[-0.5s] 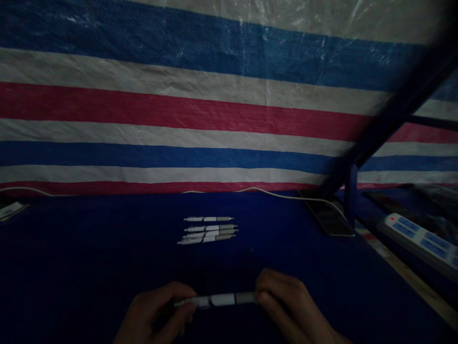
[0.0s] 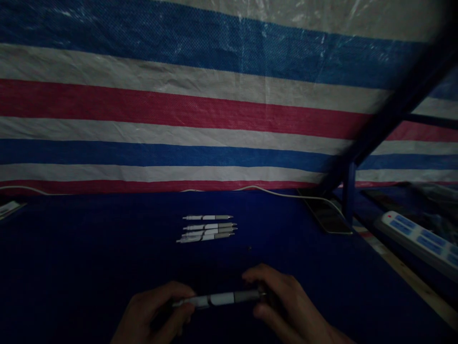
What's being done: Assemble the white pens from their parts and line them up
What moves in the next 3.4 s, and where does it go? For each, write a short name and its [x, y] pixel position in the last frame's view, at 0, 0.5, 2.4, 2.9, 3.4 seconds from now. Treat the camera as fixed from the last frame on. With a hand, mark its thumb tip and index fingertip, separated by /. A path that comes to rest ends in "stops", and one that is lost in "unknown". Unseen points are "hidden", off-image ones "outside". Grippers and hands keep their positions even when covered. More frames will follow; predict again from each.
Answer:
white pen barrel: [210, 301] hidden hidden hidden [206, 293]
small metal pen tip cone: [250, 248] [250, 248] [261, 295] [261, 296] [257, 287]
right hand: [255, 299]/[249, 299] [256, 306]/[245, 295] [259, 287]/[261, 306] [261, 298]/[252, 302] [253, 291]/[256, 304]

